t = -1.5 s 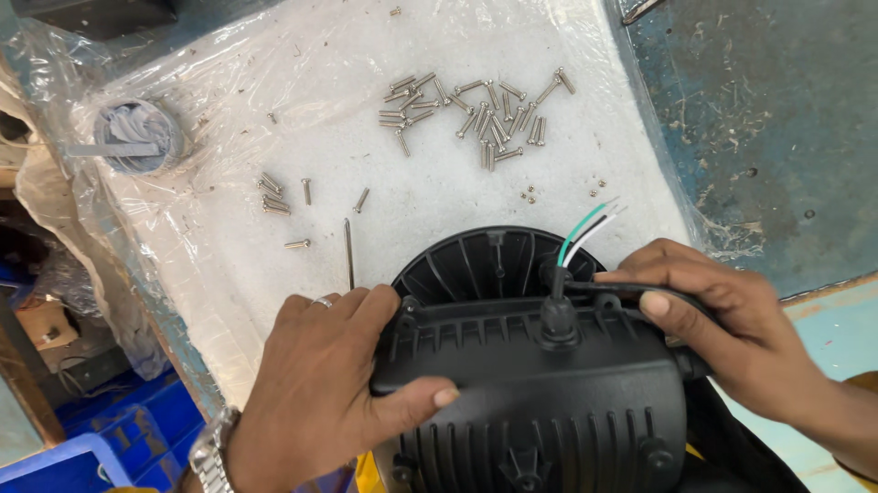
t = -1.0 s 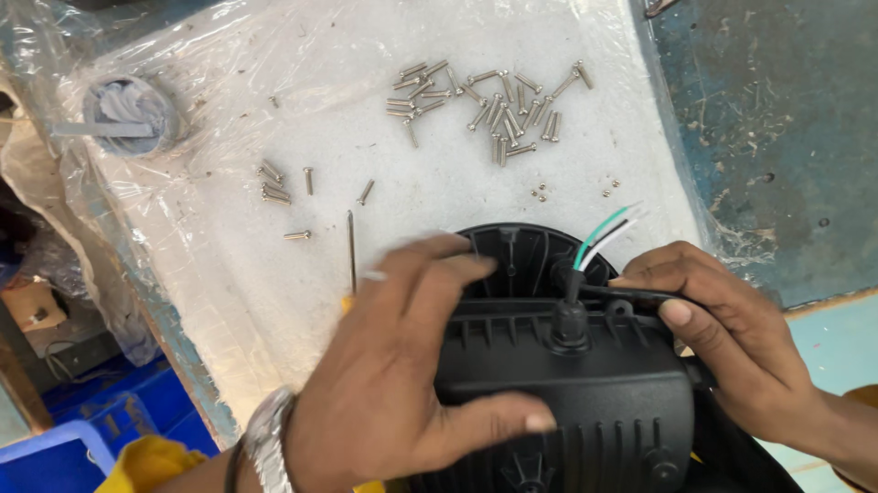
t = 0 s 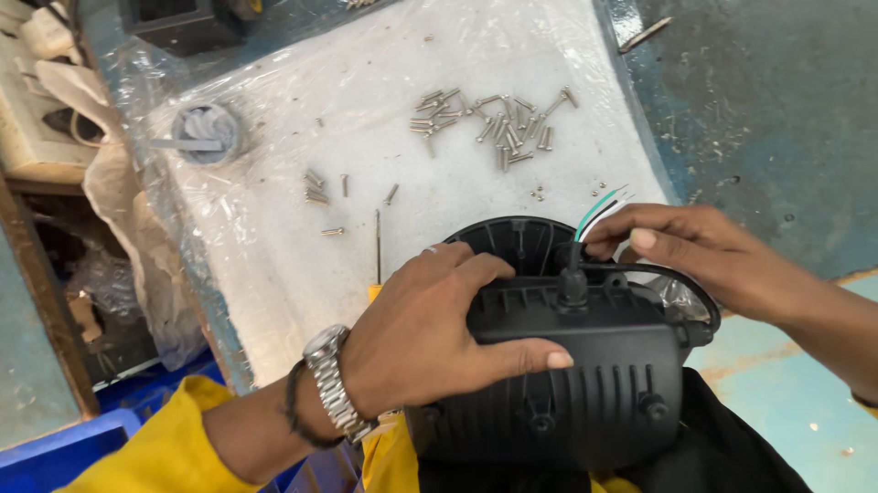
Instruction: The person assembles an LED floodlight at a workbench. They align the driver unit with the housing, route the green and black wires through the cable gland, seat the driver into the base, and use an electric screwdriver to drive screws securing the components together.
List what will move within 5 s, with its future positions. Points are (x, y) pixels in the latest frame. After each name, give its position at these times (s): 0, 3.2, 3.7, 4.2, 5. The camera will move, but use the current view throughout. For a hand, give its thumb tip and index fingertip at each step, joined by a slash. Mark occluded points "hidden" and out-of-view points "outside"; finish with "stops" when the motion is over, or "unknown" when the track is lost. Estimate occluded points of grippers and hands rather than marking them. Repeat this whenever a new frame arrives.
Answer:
black ribbed driver cover: (546, 377) hidden (557, 311) (461, 231) (445, 295)
round black finned floodlight housing: (528, 281) (602, 347) (592, 349) (564, 333) (567, 331)
left hand: (558, 373)/(499, 279) (551, 300)/(550, 282) (571, 297)/(565, 259) (562, 315)/(526, 262) (533, 331)/(509, 275)

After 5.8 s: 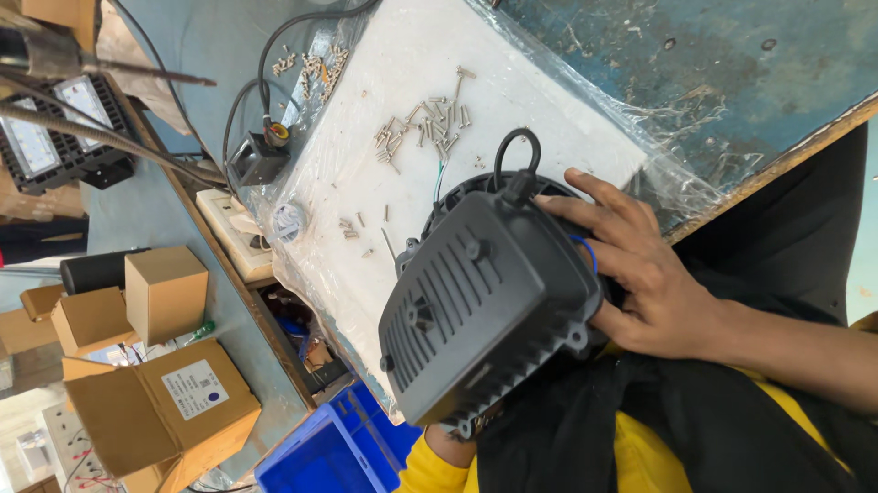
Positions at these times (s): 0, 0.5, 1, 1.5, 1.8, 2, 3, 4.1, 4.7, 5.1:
black ribbed driver cover: (483, 308) (456, 298) (401, 275) (391, 276) (395, 277) (389, 272) (446, 287) (441, 290) (416, 290) (413, 297)
round black finned floodlight housing: (528, 260) (550, 308) (525, 292) (524, 287) (526, 289) (526, 288) (541, 288) (545, 296) (537, 291) (531, 283)
left hand: (518, 331)/(496, 297) (510, 314)/(496, 283) (445, 285)/(449, 279) (453, 281)/(441, 252) (494, 299)/(448, 245) (498, 321)/(461, 259) (499, 315)/(477, 277) (492, 314)/(488, 289) (486, 320)/(458, 303) (484, 325)/(457, 297)
right hand: (576, 294)/(542, 247) (575, 292)/(548, 249) (575, 256)/(551, 233) (575, 243)/(548, 207) (577, 234)/(548, 202) (579, 230)/(550, 200) (569, 266)/(540, 209) (588, 267)/(540, 227) (585, 234)/(536, 225) (629, 194)/(605, 219)

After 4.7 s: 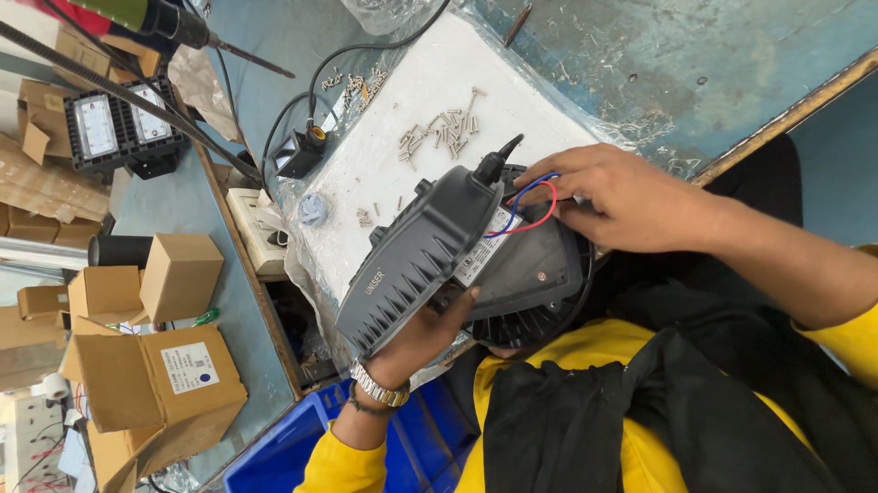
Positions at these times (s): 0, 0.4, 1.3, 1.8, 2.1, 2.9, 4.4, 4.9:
black ribbed driver cover: (418, 260) (415, 267) (427, 315) (454, 350) (459, 360) (460, 377) (439, 233) (408, 205)
round black finned floodlight housing: (521, 267) (518, 266) (525, 261) (523, 249) (524, 249) (525, 247) (526, 258) (518, 252)
left hand: (475, 293)/(453, 278) (474, 300)/(453, 272) (444, 351)/(440, 316) (474, 368)/(465, 329) (490, 362)/(482, 323) (472, 394)/(463, 355) (487, 284)/(473, 232) (472, 277)/(457, 196)
right hand: (564, 216)/(524, 205) (600, 183)/(579, 200) (593, 198)/(578, 200) (607, 219)/(600, 231) (599, 226)/(594, 230) (585, 248)/(567, 242) (620, 188)/(589, 184) (616, 177)/(588, 178)

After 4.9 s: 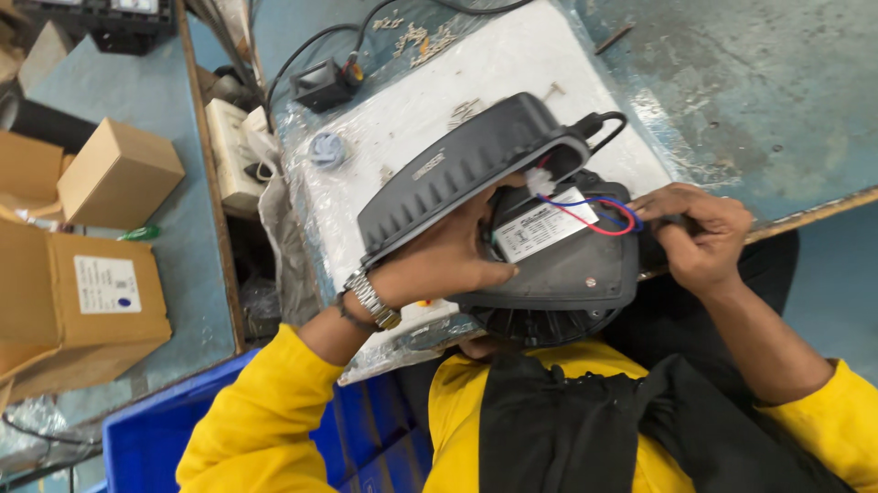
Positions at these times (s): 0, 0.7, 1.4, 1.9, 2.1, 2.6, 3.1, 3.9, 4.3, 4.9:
black ribbed driver cover: (466, 178) (492, 178) (484, 165) (490, 170) (493, 170) (476, 171) (477, 167) (470, 157) (473, 161) (480, 187)
round black finned floodlight housing: (556, 260) (547, 258) (526, 265) (524, 264) (527, 266) (526, 266) (529, 265) (522, 265) (527, 267) (534, 253)
left hand: (510, 272)/(520, 185) (508, 258)/(501, 218) (504, 217)/(506, 219) (514, 210)/(515, 193) (514, 208)/(508, 196) (486, 235)/(494, 228) (463, 243)/(463, 234) (450, 238)/(456, 234) (467, 259)/(469, 256) (494, 318)/(495, 293)
right hand: (666, 217)/(642, 209) (609, 287)/(583, 294) (528, 265)/(522, 220) (528, 267)/(518, 225) (530, 264)/(517, 229) (532, 264)/(517, 228) (533, 260)/(519, 226) (534, 255)/(525, 222) (533, 257)/(523, 224) (544, 260)/(525, 231)

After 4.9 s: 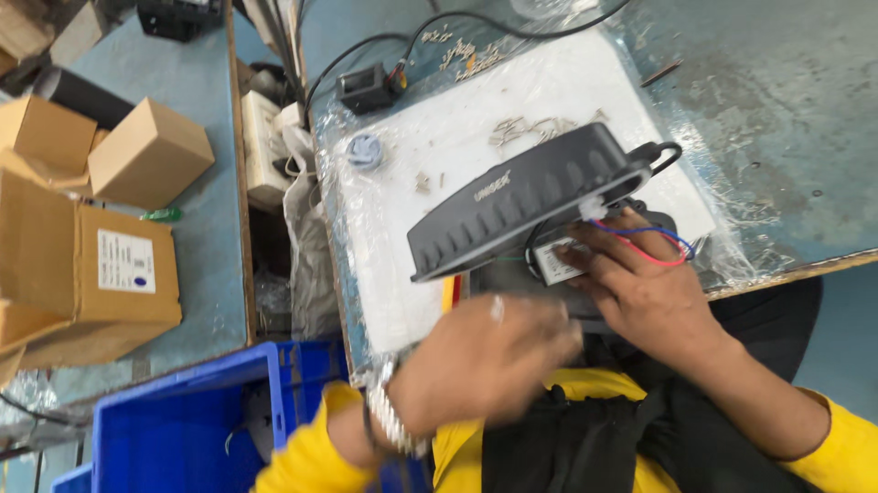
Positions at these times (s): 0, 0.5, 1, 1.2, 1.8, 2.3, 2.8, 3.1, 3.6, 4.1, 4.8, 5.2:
black ribbed driver cover: (521, 203) (569, 226) (563, 211) (579, 238) (563, 286) (528, 280) (538, 285) (533, 288) (543, 294) (555, 302) (565, 307) (592, 342)
round black finned floodlight housing: (569, 274) (563, 297) (559, 292) (565, 299) (563, 252) (573, 261) (570, 260) (571, 261) (570, 256) (588, 235) (596, 234) (612, 263)
left hand: (531, 334)/(536, 309) (497, 274)/(473, 202) (478, 241)/(478, 186) (502, 270)/(487, 201) (513, 375)/(493, 283) (454, 317)/(444, 242) (471, 345)/(476, 254) (459, 343)/(474, 259) (462, 339)/(495, 272) (476, 314)/(521, 252) (512, 282)/(533, 216) (507, 219)/(532, 155)
right hand: (578, 282)/(563, 251) (598, 286)/(590, 259) (602, 280)/(586, 263) (613, 278)/(598, 256) (641, 351)/(624, 339) (619, 336)/(622, 288) (605, 343)/(612, 318) (607, 320)/(628, 302) (706, 323)/(683, 282) (704, 319)/(671, 287) (685, 264)/(671, 258) (717, 305)/(726, 280)

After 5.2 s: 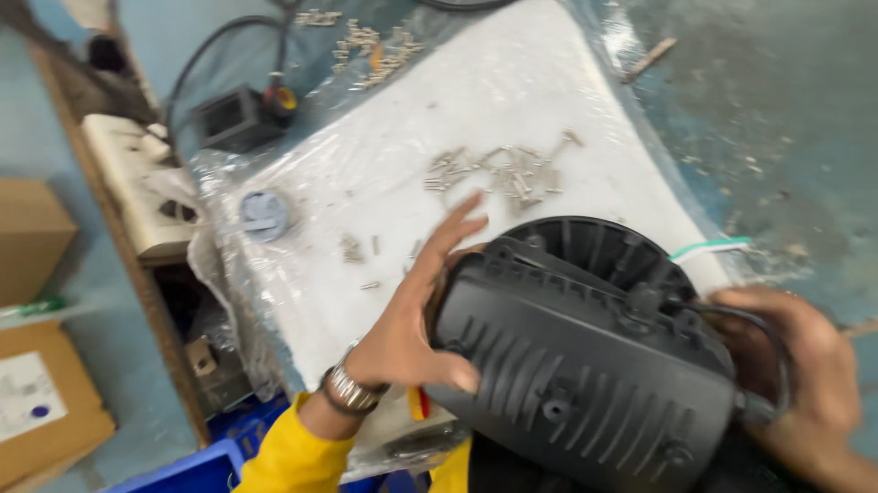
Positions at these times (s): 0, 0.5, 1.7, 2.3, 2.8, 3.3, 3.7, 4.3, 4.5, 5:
black ribbed driver cover: (583, 377) (616, 407) (586, 424) (614, 421) (690, 415) (702, 407) (716, 407) (708, 404) (701, 403) (706, 408)
round black finned floodlight housing: (597, 288) (561, 309) (549, 331) (571, 320) (604, 313) (604, 316) (618, 319) stops
left hand: (467, 372)/(485, 225) (433, 372)/(470, 287) (441, 401)/(486, 346) (464, 334)/(497, 352) (524, 351)/(518, 373) (537, 375)/(533, 380) (556, 388)/(546, 377) (551, 381)/(540, 378) (552, 377)/(539, 377) (550, 382)/(546, 374)
right hand: (725, 348)/(731, 305) (798, 330)/(732, 241) (757, 351)/(684, 252) (703, 284)/(683, 275) (667, 256)/(698, 256) (678, 289)/(678, 264) (728, 258)/(752, 275) (727, 274)/(783, 275) (709, 275)/(764, 266) (730, 285)/(781, 268)

